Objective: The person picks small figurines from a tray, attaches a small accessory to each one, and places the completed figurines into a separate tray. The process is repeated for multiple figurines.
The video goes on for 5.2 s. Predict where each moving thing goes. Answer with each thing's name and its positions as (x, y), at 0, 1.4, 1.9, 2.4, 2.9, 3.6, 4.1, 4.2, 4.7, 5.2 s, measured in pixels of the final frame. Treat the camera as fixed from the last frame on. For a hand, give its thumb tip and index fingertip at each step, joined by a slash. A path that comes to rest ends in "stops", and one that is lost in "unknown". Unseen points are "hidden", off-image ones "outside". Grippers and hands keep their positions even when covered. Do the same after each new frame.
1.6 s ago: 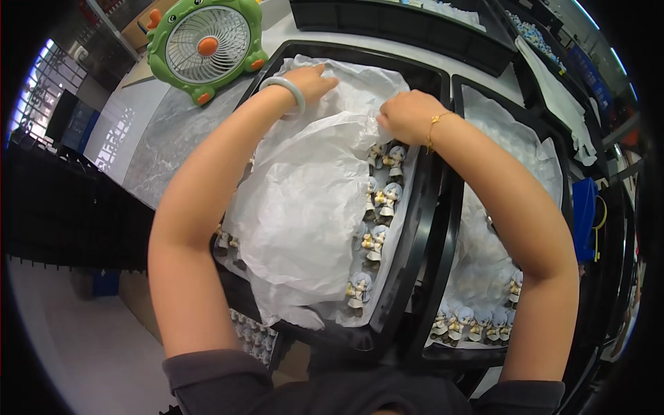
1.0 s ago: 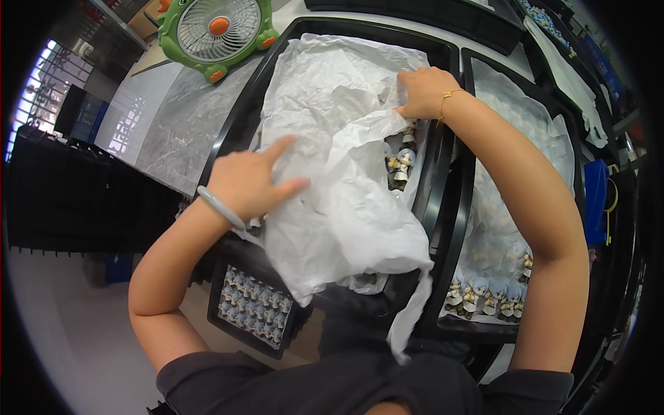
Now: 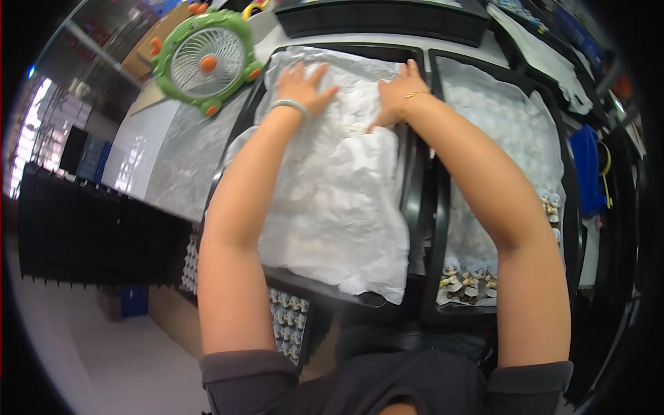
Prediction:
white tissue paper sheet: (334, 171) (360, 139) stops
blue-haired figurine: hidden hidden (532, 240) (509, 187) (499, 217) (468, 224) (434, 120) (329, 53) (287, 75) (288, 74)
left hand: (336, 89)/(322, 66) (315, 72)/(313, 65) (530, 223)/(529, 210) (498, 174)/(498, 157) (464, 269)/(496, 162) (457, 246)/(484, 186) (438, 165)/(438, 98) (332, 80)/(331, 38) (278, 94)/(288, 66) (284, 88)/(286, 64)
right hand: (370, 129)/(387, 84) (358, 104)/(361, 115) (565, 108)/(546, 101) (553, 133)/(542, 130) (520, 159)/(512, 159) (526, 157)/(517, 157) (527, 156)/(518, 156) (530, 157)/(521, 156) (529, 161)/(522, 160) (542, 144)/(534, 144)

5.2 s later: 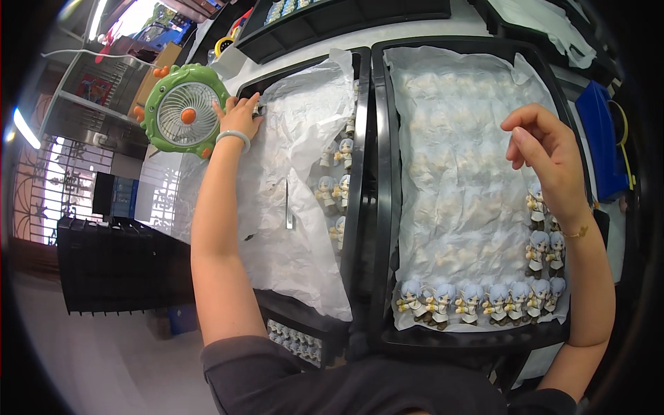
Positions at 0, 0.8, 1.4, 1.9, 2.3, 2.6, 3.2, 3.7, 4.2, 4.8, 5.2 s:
blue-haired figurine: (535, 206) (542, 211) (426, 234) (399, 266) (406, 259) (401, 253) (247, 158) (270, 182) (329, 265) (215, 198) (227, 153)
left hand: (259, 119)/(255, 96) (531, 196)/(523, 174) (396, 267)/(417, 148) (391, 283)/(411, 217) (392, 268)/(420, 215) (386, 254)/(420, 214) (265, 185)/(255, 117) (278, 199)/(281, 140) (320, 260)/(351, 220) (213, 224)/(225, 177) (233, 170)/(230, 138)
right hand: (514, 134)/(505, 134) (568, 78)/(553, 74) (533, 113)/(515, 109) (525, 126)/(508, 124) (518, 130)/(502, 129) (517, 132)/(501, 129) (512, 138)/(500, 134) (509, 140)/(498, 138) (509, 137)/(497, 137) (492, 155)/(484, 152) (392, 200)/(385, 188)

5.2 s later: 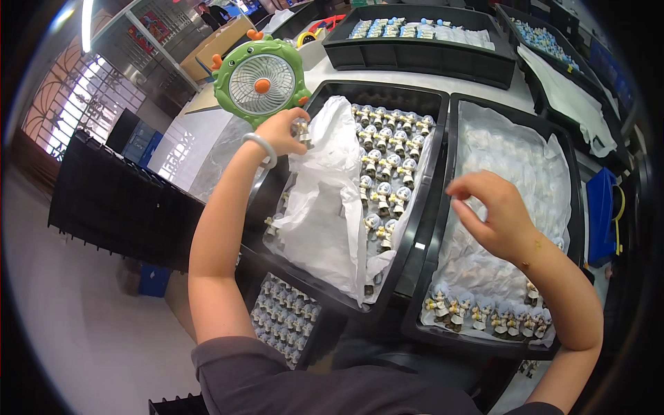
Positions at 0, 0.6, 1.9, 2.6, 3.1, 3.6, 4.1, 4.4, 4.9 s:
white tissue paper sheet: (324, 197) (353, 209) (358, 197) (351, 192) (344, 204) (346, 204) (364, 188) stops
slim metal craft knife: (350, 188) (350, 188) (350, 188) (350, 188) (337, 165) (345, 213) (363, 181) stops
blue-haired figurine: (301, 131) (373, 73) (344, 106) stops
left hand: (299, 148)/(306, 119) (382, 79)/(372, 65) (339, 118)/(349, 98) (349, 137)/(345, 126) (315, 179)/(320, 169) (320, 208)/(329, 208) (350, 156)/(355, 149) (322, 154)/(330, 145) (545, 242)/(543, 225)
right hand: (460, 205)/(457, 195) (329, 170)/(326, 164) (407, 148)/(412, 136) (405, 144)/(411, 134) (402, 133)/(407, 127) (403, 132)/(408, 127) (392, 109)/(403, 115) (444, 73)/(430, 95) (527, 219)/(521, 212)

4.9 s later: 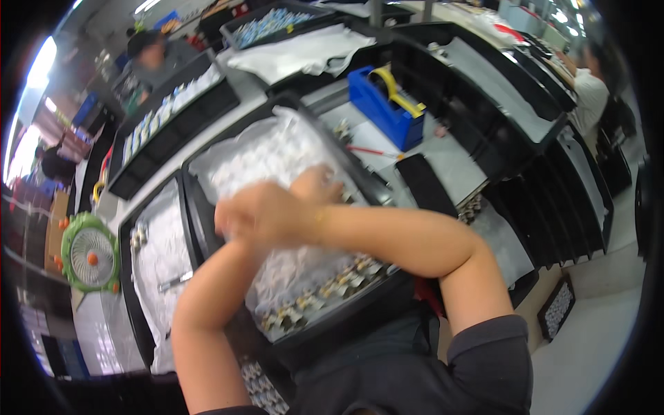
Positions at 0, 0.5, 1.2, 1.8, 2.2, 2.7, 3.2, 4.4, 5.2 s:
blue-haired figurine: (340, 191) (297, 222) (205, 290) (234, 290) (237, 285) (244, 287) (239, 292) (451, 54) hidden
left hand: (338, 186)/(327, 175) (221, 220)/(225, 202) (227, 319)/(196, 261) (250, 308)/(218, 268) (253, 304)/(222, 265) (258, 308)/(229, 275) (251, 301)/(221, 267) (264, 309)/(239, 268) (261, 295)/(242, 250)
right hand: (225, 228)/(226, 224) (228, 245)/(225, 234) (243, 227)/(244, 230) (256, 250)/(256, 249) (256, 246)/(255, 244) (256, 246)/(255, 243) (260, 300)/(259, 290) (453, 54)/(459, 61) (462, 36)/(462, 26)

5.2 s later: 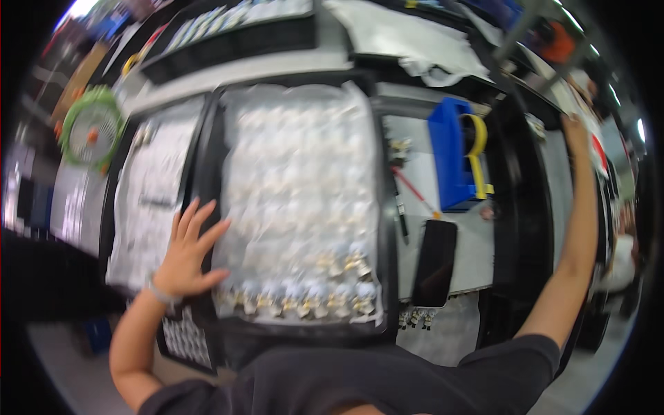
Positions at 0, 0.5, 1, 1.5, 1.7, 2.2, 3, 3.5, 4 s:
blue-haired figurine: (330, 264) (330, 261) (167, 281) (198, 273) (202, 278) (198, 275) (194, 280) (557, 79) (544, 131)
left hand: (226, 275)/(227, 224) (336, 255)/(334, 230) (182, 307)/(211, 218) (216, 292)/(202, 243) (227, 303)/(205, 244) (229, 314)/(206, 242) (232, 294)/(206, 237) (208, 240)/(200, 193) (209, 252)/(206, 207)
right hand: (560, 123)/(566, 114) (446, 187)/(446, 156) (267, 289)/(262, 269) (232, 268)/(230, 265) (231, 274)/(229, 276) (231, 271)/(224, 271) (223, 283)/(215, 266) (550, 87)/(553, 79) (542, 137)/(548, 137)

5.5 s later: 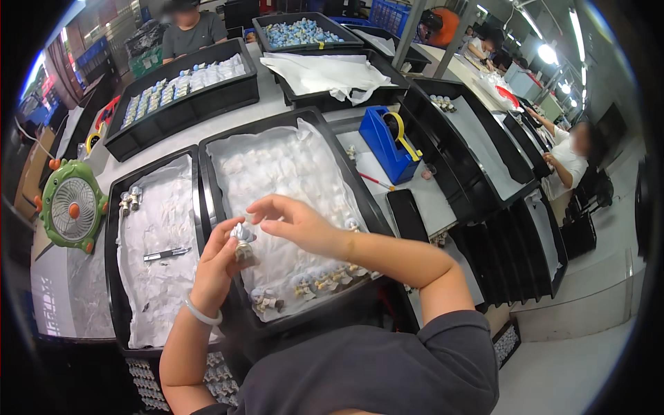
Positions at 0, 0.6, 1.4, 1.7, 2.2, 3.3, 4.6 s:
blue-haired figurine: (243, 239) (243, 248) (250, 262) (252, 264) (252, 259) (248, 248) (148, 186)
left hand: (242, 247)/(244, 223) (258, 269)/(235, 227) (260, 276)/(243, 231) (260, 279)/(247, 232) (263, 275)/(247, 231) (233, 271)/(244, 218) (144, 193)/(143, 171)
right hand: (264, 229)/(250, 212) (258, 255)/(268, 263) (258, 259)/(270, 255) (262, 257)/(270, 258) (264, 254)/(270, 254) (282, 209)/(292, 232) (254, 225)/(263, 239)

